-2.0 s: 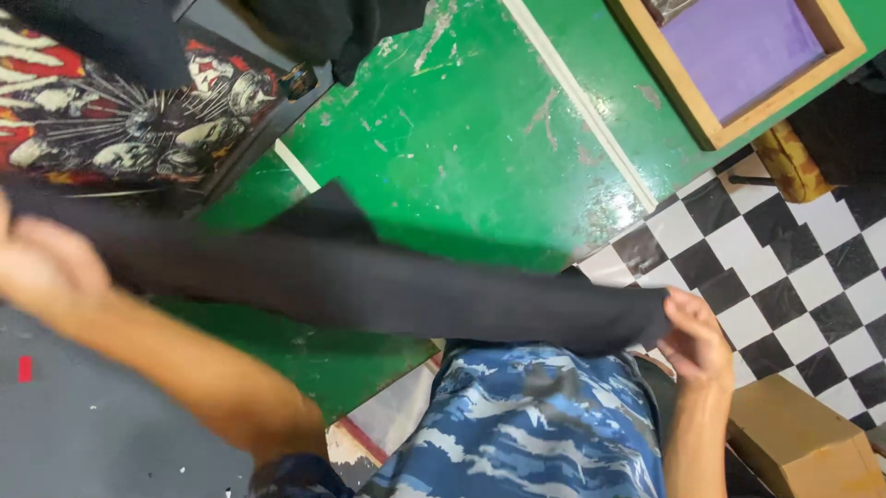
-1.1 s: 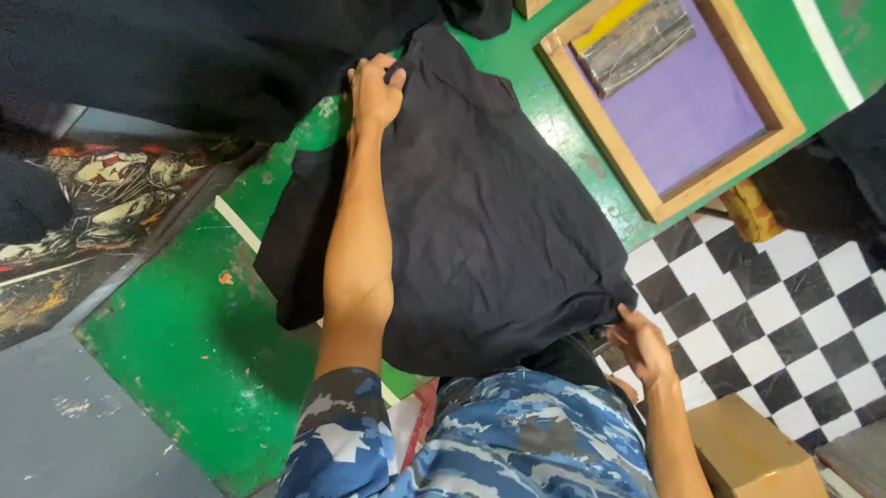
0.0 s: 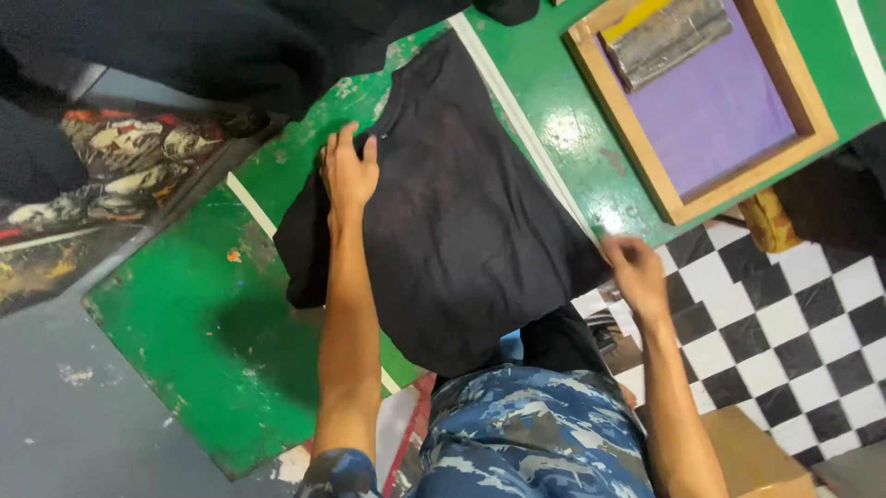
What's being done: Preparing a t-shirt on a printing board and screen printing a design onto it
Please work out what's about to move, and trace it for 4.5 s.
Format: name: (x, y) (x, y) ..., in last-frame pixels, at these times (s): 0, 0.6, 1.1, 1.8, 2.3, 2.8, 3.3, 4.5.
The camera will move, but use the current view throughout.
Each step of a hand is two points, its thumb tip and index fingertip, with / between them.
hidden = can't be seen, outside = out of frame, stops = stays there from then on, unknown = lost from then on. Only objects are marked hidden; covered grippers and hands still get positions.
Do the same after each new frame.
black t-shirt: (454, 221) (453, 229) (450, 231) (440, 222) (422, 230) (429, 227) (423, 245) (449, 233)
left hand: (373, 137)/(356, 120) (363, 162)/(353, 157) (333, 158)/(334, 156) (325, 214)/(310, 206) (302, 229)/(291, 219) (332, 245)/(309, 239) (359, 212)/(365, 207) (392, 302)/(407, 291)
right hand: (605, 241)/(605, 243) (470, 68)/(472, 53) (455, 61)/(474, 44) (466, 55)/(467, 42) (422, 87)/(412, 75) (324, 201)/(328, 187) (289, 184)/(284, 182) (317, 175)/(311, 170)

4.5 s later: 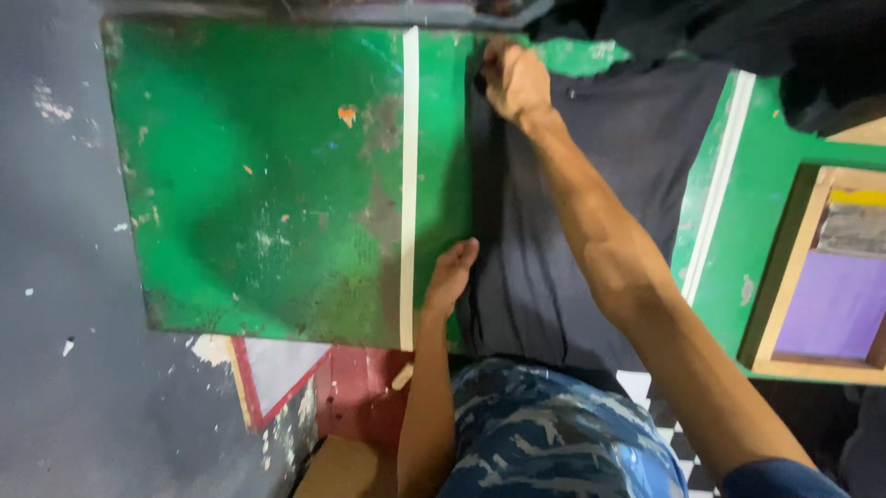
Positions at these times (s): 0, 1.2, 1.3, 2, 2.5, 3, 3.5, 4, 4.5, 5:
black t-shirt: (574, 221) (570, 218) (570, 223) (573, 209) (572, 201) (564, 208) (570, 231) (564, 230) (565, 224) (574, 223)
left hand: (476, 245)/(474, 243) (457, 280)/(442, 257) (453, 281)/(438, 260) (491, 316)/(496, 312) (471, 325)/(469, 321) (456, 304)/(451, 303) (483, 180)/(467, 166) (468, 122)/(460, 127) (483, 83)/(473, 90) (513, 90)/(513, 62)
right hand: (488, 76)/(487, 67) (449, 253)/(441, 248) (446, 264)/(453, 259) (449, 235)/(454, 232) (474, 228)/(461, 222) (466, 200)/(459, 181) (616, 173)/(652, 147) (639, 190)/(685, 179) (720, 112)/(711, 117) (698, 90)/(711, 97)

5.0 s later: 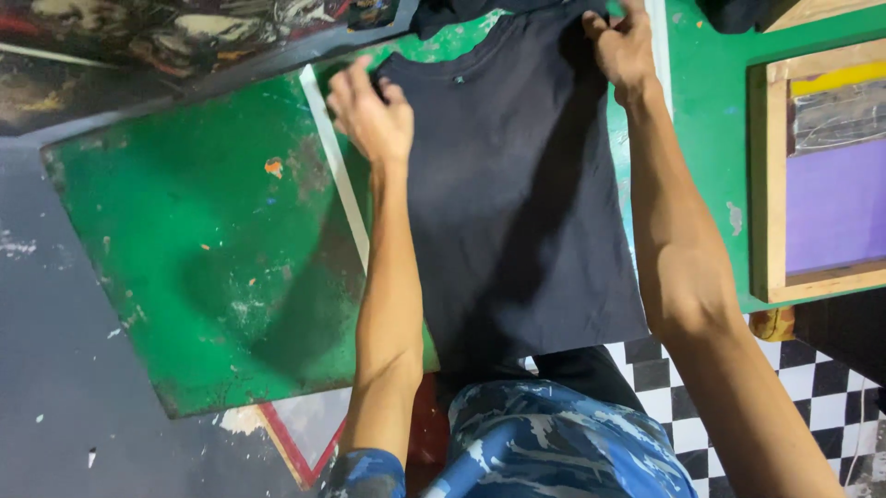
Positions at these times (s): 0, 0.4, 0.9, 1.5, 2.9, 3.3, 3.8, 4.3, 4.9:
left hand: (390, 87)/(376, 61) (548, 28)/(549, 20) outside (395, 71)/(379, 71) (488, 255)/(469, 218) (491, 187)/(473, 148) (474, 119)/(442, 81) (471, 121)/(435, 85) (517, 287)/(498, 251)
right hand: (587, 11)/(604, 14) (570, 33)/(576, 6) (594, 21)/(579, 15) (597, 24)/(631, 36) (523, 313)/(548, 252) (518, 224)/(543, 178) (482, 144)/(504, 89) (528, 263)/(548, 219) (538, 307)/(561, 254)

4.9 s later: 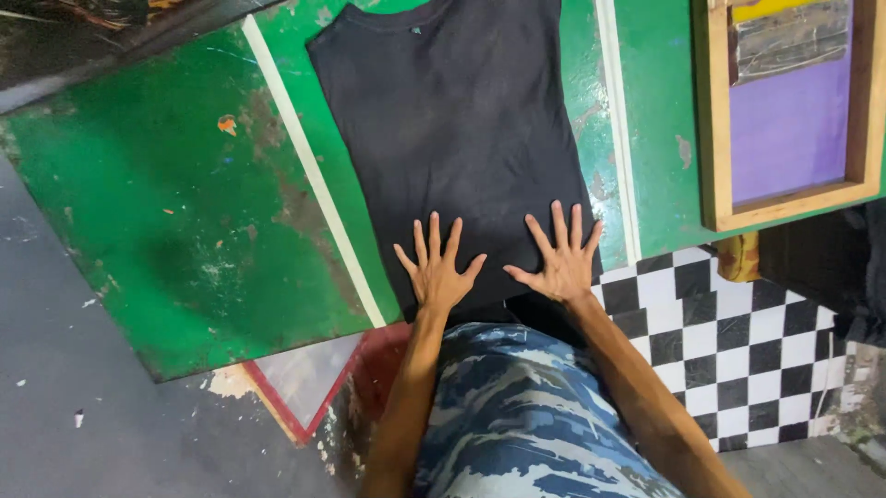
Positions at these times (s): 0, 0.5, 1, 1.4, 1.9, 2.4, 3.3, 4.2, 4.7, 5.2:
small wooden frame with purple screen: (792, 94) (792, 94) (792, 94) (792, 94) (792, 94) (765, 142) (508, 191) (452, 162) (452, 160) (445, 153)
squeegee with yellow blade: (790, 37) (790, 37) (790, 37) (790, 37) (790, 37) (790, 37) (790, 37) (441, 107) (445, 118) (470, 224)
left hand: (484, 252)/(461, 215) (478, 249)/(454, 213) (508, 242)/(510, 229) (624, 221)/(626, 210) (703, 182)/(683, 168) (681, 174)/(656, 162) (456, 230)/(433, 215) (431, 153)/(439, 94) (440, 138)/(443, 101) (467, 244)/(474, 203)
right hand: (506, 270)/(525, 215) (502, 272)/(521, 211) (531, 226)/(547, 198) (693, 225)/(693, 219) (820, 177)/(827, 155) (830, 171)/(854, 121) (577, 217)/(590, 166) (532, 174)/(538, 151) (529, 170)/(532, 148) (537, 167)/(533, 148)

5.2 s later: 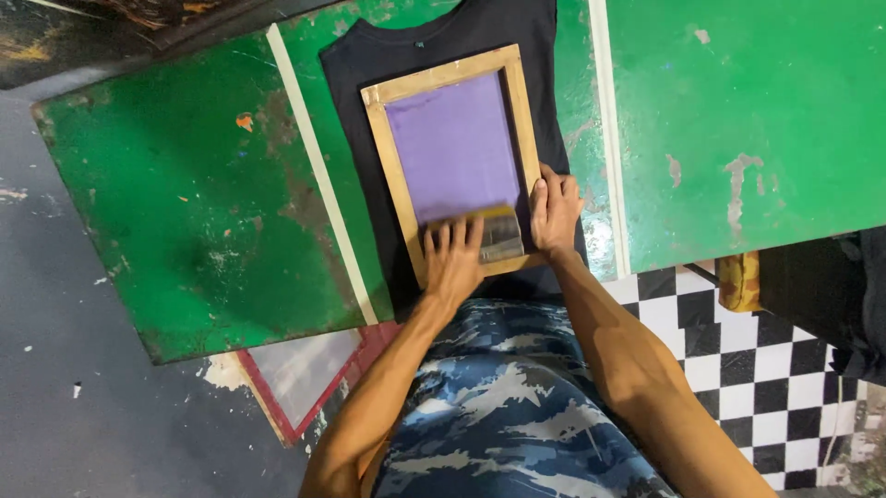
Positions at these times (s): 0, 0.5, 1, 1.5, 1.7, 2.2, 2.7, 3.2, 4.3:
squeegee with yellow blade: (472, 238) (456, 128) (473, 249) (456, 133) (454, 138) (474, 237) (451, 129) (472, 257) (466, 245)
left hand: (469, 255)/(477, 215) (450, 149)/(455, 112) (469, 258)/(478, 226) (452, 151)/(458, 115) (451, 156)/(457, 122) (471, 251)/(478, 213) (448, 151)/(452, 114) (470, 268)/(478, 233) (466, 263)/(472, 222)

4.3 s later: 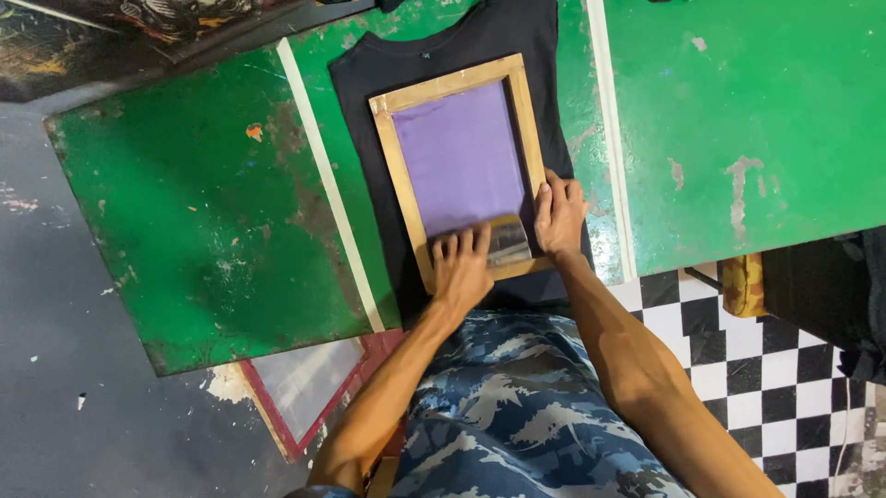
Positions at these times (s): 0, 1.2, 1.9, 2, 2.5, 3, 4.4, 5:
small wooden frame with purple screen: (461, 170) (462, 169) (455, 170) (455, 176) (451, 194) (447, 194) (457, 184) (457, 182)
squeegee with yellow blade: (479, 243) (435, 150) stops
left hand: (477, 265)/(483, 223) (428, 252)/(407, 213) (422, 256)/(402, 236) (418, 262)/(395, 236) (440, 300)/(371, 243) (431, 289)/(361, 241) (430, 294)/(387, 250) (443, 254)/(413, 219)
right hand: (545, 187)/(543, 171) (538, 176)/(539, 161) (526, 240)/(543, 222) (523, 250)/(545, 220) (497, 290)/(574, 205) (493, 284)/(569, 198) (505, 290)/(553, 242) (523, 198)/(535, 197)

